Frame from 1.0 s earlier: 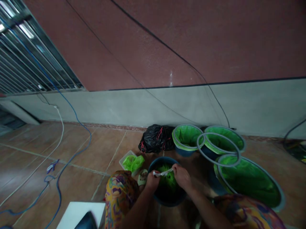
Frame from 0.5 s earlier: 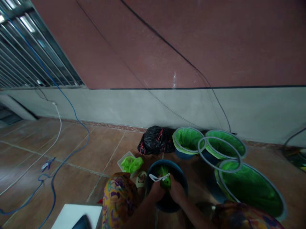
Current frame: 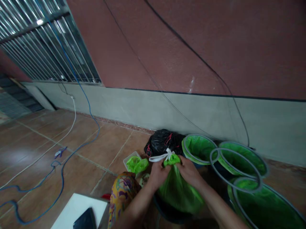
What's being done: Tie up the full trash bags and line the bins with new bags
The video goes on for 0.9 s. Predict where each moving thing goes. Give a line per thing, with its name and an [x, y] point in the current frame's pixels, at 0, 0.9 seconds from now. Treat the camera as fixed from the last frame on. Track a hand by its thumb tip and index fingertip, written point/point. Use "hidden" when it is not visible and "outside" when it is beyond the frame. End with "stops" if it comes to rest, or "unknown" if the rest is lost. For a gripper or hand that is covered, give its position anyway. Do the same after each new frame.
green trash bag with white drawstring: [178, 184] [166, 132]
left hand: [169, 166]/[172, 158] [153, 144]/[154, 141]
right hand: [176, 163]/[171, 161] [171, 131]/[175, 126]

